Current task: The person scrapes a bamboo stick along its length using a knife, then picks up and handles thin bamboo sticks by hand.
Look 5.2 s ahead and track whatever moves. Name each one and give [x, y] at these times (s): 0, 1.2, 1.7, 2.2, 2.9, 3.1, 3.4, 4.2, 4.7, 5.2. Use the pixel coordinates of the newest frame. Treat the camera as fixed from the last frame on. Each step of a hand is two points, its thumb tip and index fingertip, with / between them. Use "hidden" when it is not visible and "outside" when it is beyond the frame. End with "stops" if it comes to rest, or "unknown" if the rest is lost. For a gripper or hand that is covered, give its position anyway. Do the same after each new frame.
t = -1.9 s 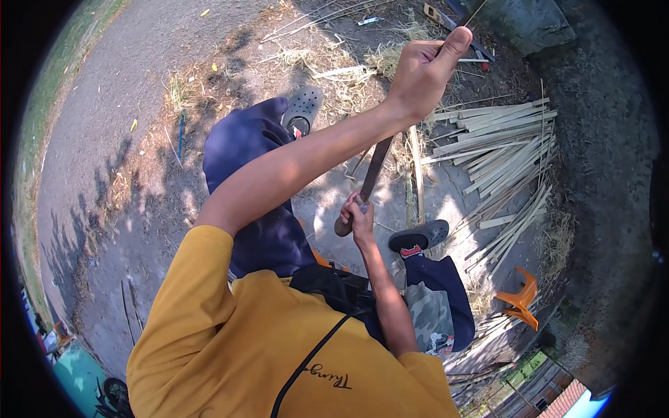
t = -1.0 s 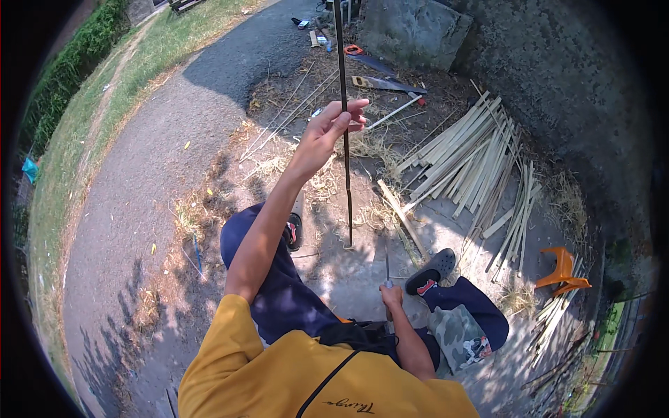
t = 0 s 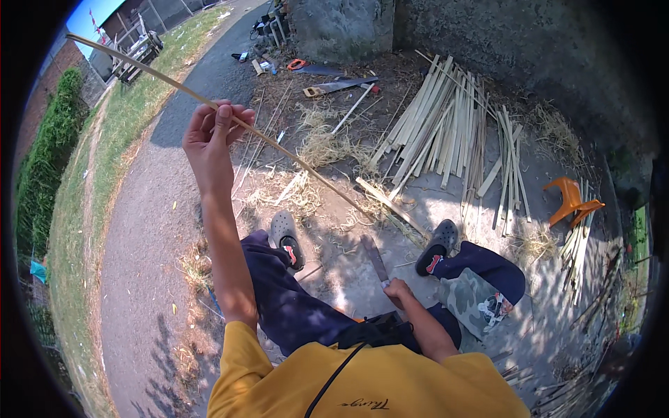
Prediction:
thin bamboo stick: [261, 136] [619, 99] [513, 62] [473, 81] [353, 122] [343, 115] [353, 129] [443, 79] [438, 118] [489, 94]
left hand: [226, 104]/[230, 100] [228, 115]/[253, 114] [250, 111]/[274, 116] [324, 140]/[332, 139] [380, 175]/[382, 167] [376, 172]/[376, 165] [377, 177]/[377, 172] [375, 173]/[373, 162] [362, 157]/[364, 154] [364, 158]/[367, 155]
right hand: [385, 287]/[393, 282] [554, 137]/[539, 145] [517, 135]/[507, 142] [482, 167]/[469, 166] [406, 227]/[394, 228] [404, 240]/[389, 247] [404, 253]/[391, 260] [448, 235]/[432, 246] [459, 208]/[451, 222] [451, 214]/[444, 224]

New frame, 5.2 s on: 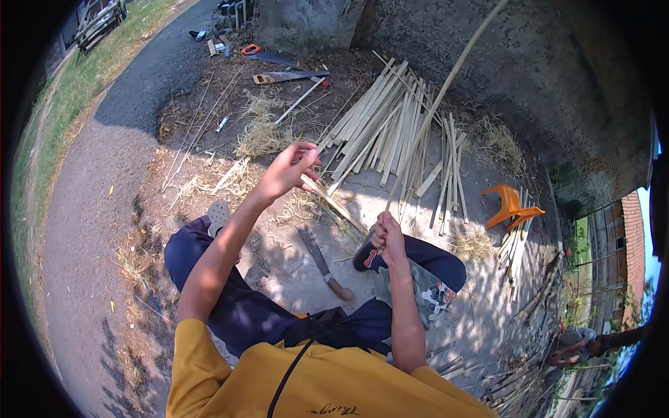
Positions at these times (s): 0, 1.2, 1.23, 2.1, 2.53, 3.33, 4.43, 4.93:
thin bamboo stick: [437, 101] [263, 186] [264, 186] [283, 213] [281, 178] [298, 172] [316, 151] [324, 146]
left hand: [309, 151]/[311, 149] [309, 208]/[310, 195] [313, 205]/[313, 194] outside outside outside outside outside
right hand: [390, 210]/[382, 220] [335, 252]/[335, 249] [335, 253]/[335, 249] [326, 253]/[327, 246] [328, 248]/[330, 240] [337, 249]/[331, 243] [348, 217]/[335, 212] [353, 209]/[340, 203]

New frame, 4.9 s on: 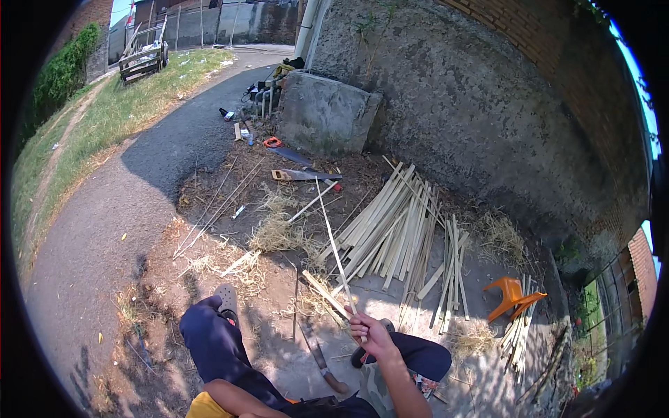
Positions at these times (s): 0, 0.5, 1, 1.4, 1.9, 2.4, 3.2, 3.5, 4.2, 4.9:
thin bamboo stick: [336, 254] [353, 246] [355, 245] [358, 247] [361, 250] [364, 247] [366, 244] [359, 252] [476, 209] [532, 278]
left hand: outside outside outside outside outside outside outside [363, 335]/[368, 324] [307, 318]/[304, 303] [301, 321]/[295, 309]
right hand: [357, 313]/[345, 306] [364, 310]/[354, 300] [363, 307]/[353, 299] [362, 308]/[352, 300] [355, 305]/[349, 297] [353, 301]/[347, 292] [353, 302]/[348, 293] [360, 311]/[351, 302] [421, 299]/[402, 290] [479, 311]/[451, 317]

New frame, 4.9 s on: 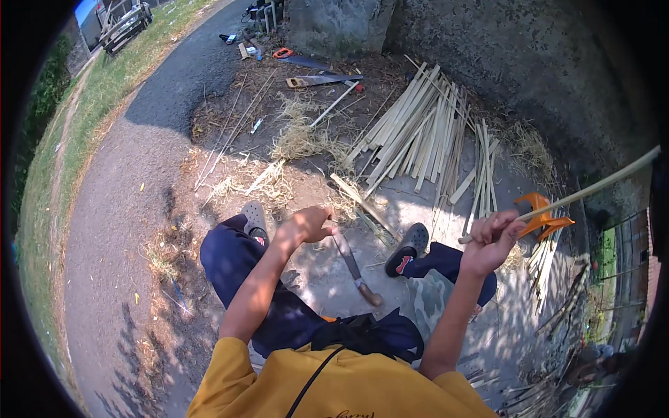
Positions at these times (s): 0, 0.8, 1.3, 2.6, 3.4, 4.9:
thin bamboo stick: [580, 194] [486, 142] [537, 150] [378, 103] [298, 166] [356, 206]
left hand: [334, 230]/[327, 217] [336, 228]/[326, 216] [325, 224]/[318, 208] [346, 202]/[350, 173] [357, 213]/[349, 208] [370, 212]/[372, 184]
right hand: [526, 221]/[497, 224] [471, 200]/[458, 219] [519, 175]/[499, 196] [396, 229]/[390, 245] [397, 248]/[397, 248] [433, 246]/[438, 241]

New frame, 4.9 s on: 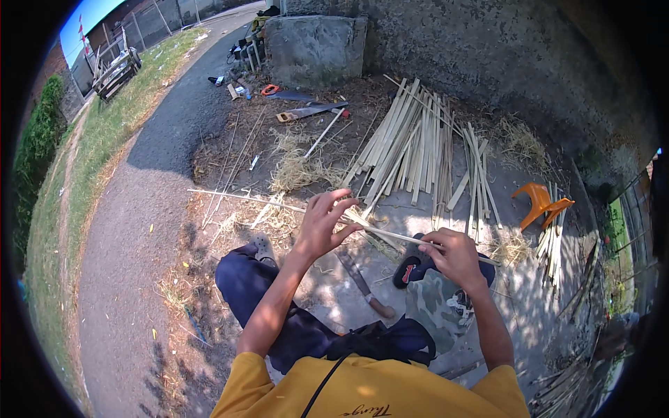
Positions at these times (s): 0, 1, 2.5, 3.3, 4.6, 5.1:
thin bamboo stick: [345, 220] [312, 167] [323, 211] [344, 237] [344, 276] [341, 272]
large knife with wooden handle: [362, 285] [362, 285] [364, 279] [395, 238] [342, 264] [342, 261]
left hand: [359, 224]/[355, 198] [269, 186]/[267, 187] [301, 219]/[301, 219] [322, 251]/[321, 248] [338, 314]/[342, 318] [335, 307]/[338, 313]
right hand: [424, 245]/[428, 240] [464, 131]/[464, 124] [364, 290]/[376, 285] [389, 255]/[393, 258] [359, 281]/[360, 274] [360, 280]/[361, 275]

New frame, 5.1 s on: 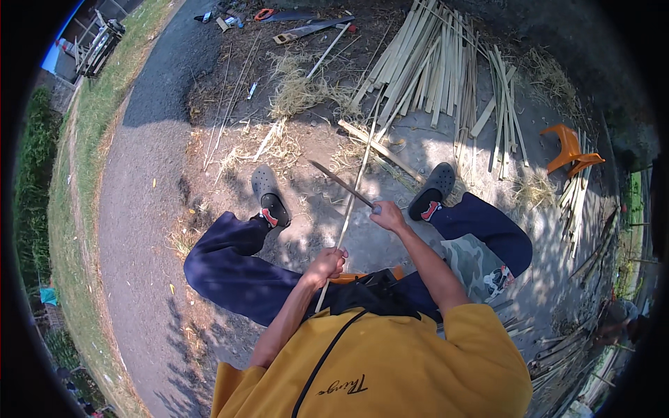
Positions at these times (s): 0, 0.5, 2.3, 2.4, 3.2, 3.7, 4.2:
large knife with wooden handle: [352, 191] [352, 197] [365, 183] [366, 178] [340, 204] [351, 188] [351, 192]
left hand: [343, 247]/[346, 254] [338, 256]/[340, 261] [336, 263]/[337, 274] [337, 262]/[338, 273] [335, 262]/[336, 271] [340, 255]/[338, 265] [337, 268]/[339, 276]
right hand: [372, 213]/[373, 207] [372, 219]/[372, 211] [379, 210]/[380, 202] [383, 205]/[384, 198] [368, 222]/[366, 212] [372, 213]/[375, 206] [372, 217]/[374, 211]

